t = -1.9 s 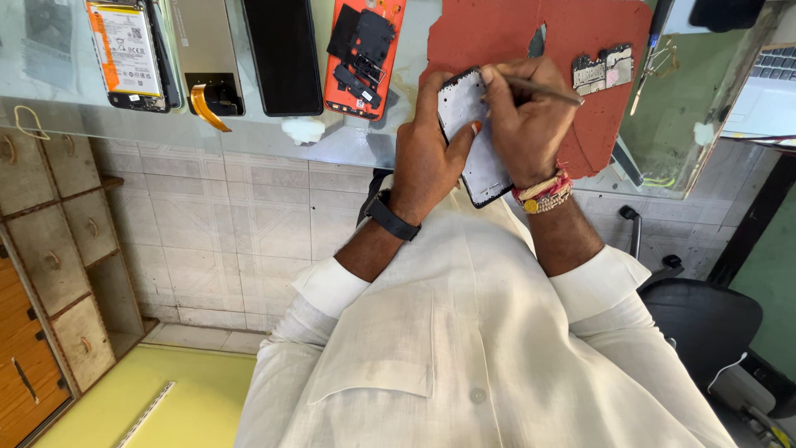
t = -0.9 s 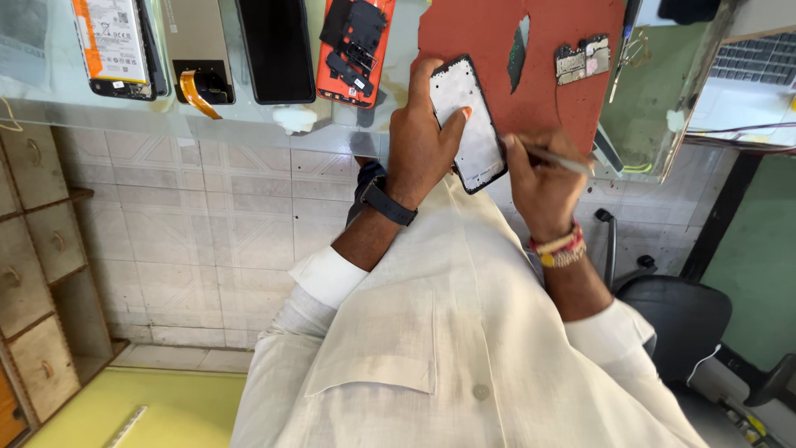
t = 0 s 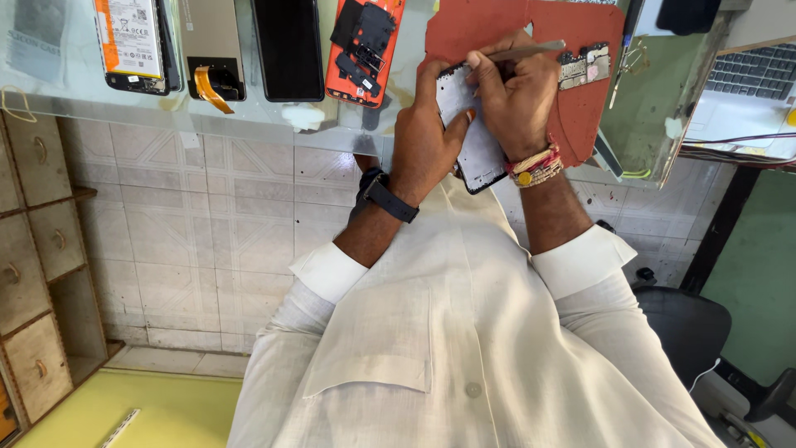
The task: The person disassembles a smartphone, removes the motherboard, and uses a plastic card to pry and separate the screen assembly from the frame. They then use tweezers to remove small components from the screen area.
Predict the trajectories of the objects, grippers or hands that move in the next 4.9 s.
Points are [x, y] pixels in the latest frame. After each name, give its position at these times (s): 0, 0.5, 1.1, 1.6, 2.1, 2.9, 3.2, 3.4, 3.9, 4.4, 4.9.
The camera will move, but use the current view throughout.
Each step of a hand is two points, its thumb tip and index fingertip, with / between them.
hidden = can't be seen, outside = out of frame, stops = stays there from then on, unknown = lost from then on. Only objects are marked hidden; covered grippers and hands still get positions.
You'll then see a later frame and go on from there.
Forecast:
metal tweezers: [517, 52] [529, 48] [532, 44] [531, 44] [528, 46] [525, 53] [528, 48] [532, 55] [525, 53] [530, 46] [533, 48]
right hand: [472, 51]/[481, 57] [481, 47]/[490, 57] [487, 43]/[497, 51] [485, 42]/[494, 52] [485, 42]/[492, 52] [483, 45]/[489, 56] [486, 42]/[493, 56] [487, 45]/[493, 56] [482, 46]/[489, 57] [487, 40]/[494, 54] [491, 44]/[501, 58]

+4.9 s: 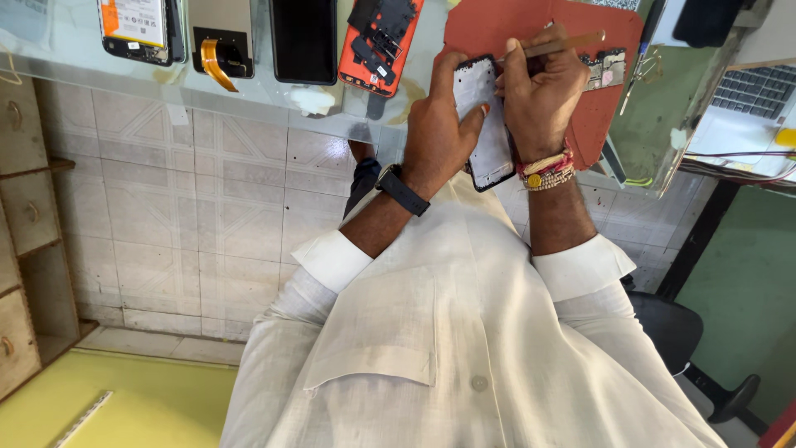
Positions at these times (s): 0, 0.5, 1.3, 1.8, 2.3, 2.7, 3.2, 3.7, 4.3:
metal tweezers: [553, 46] [548, 53] [547, 54] [547, 53] [548, 53] [545, 52] [548, 50] [548, 65] [544, 62]
right hand: [511, 38]/[520, 54] [504, 42]/[509, 52] [508, 40]/[513, 53] [501, 43]/[507, 52] [503, 43]/[508, 49] [499, 44]/[506, 54] [504, 40]/[512, 52] [505, 54]/[512, 70] [503, 48]/[509, 61]

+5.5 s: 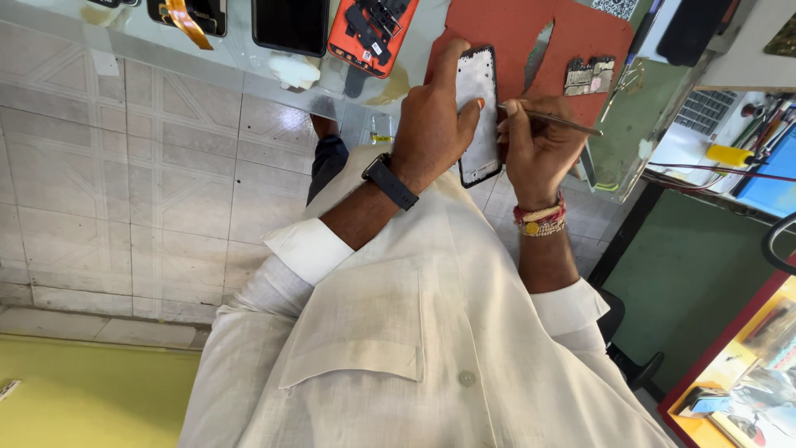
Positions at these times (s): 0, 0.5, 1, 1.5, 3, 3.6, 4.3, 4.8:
metal tweezers: [553, 119] [555, 135] [544, 143] [552, 109] [551, 98] [552, 64] [548, 82] [537, 117]
right hand: [513, 95]/[519, 102] [514, 109]/[518, 116] [512, 119]/[514, 127] [511, 88]/[515, 97] [510, 71]/[515, 79] [507, 53]/[513, 64] [507, 62]/[514, 70] [500, 103]/[507, 103]

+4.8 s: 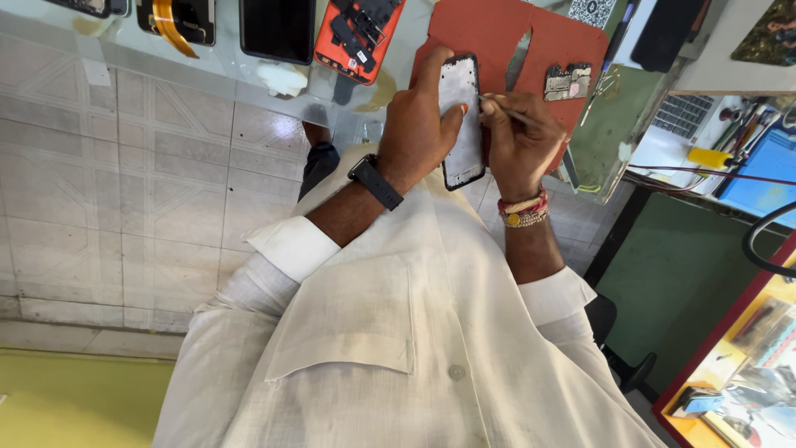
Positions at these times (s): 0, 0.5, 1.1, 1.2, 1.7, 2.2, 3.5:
metal tweezers: [522, 117] [498, 148] [514, 133] [511, 130] [500, 128] [491, 129] [490, 144]
right hand: [485, 104]/[493, 105] [484, 110]/[490, 111] [489, 99]/[501, 103] [490, 96]/[503, 100] [487, 93]/[494, 81] [484, 91]/[487, 84] [484, 105]/[487, 105]

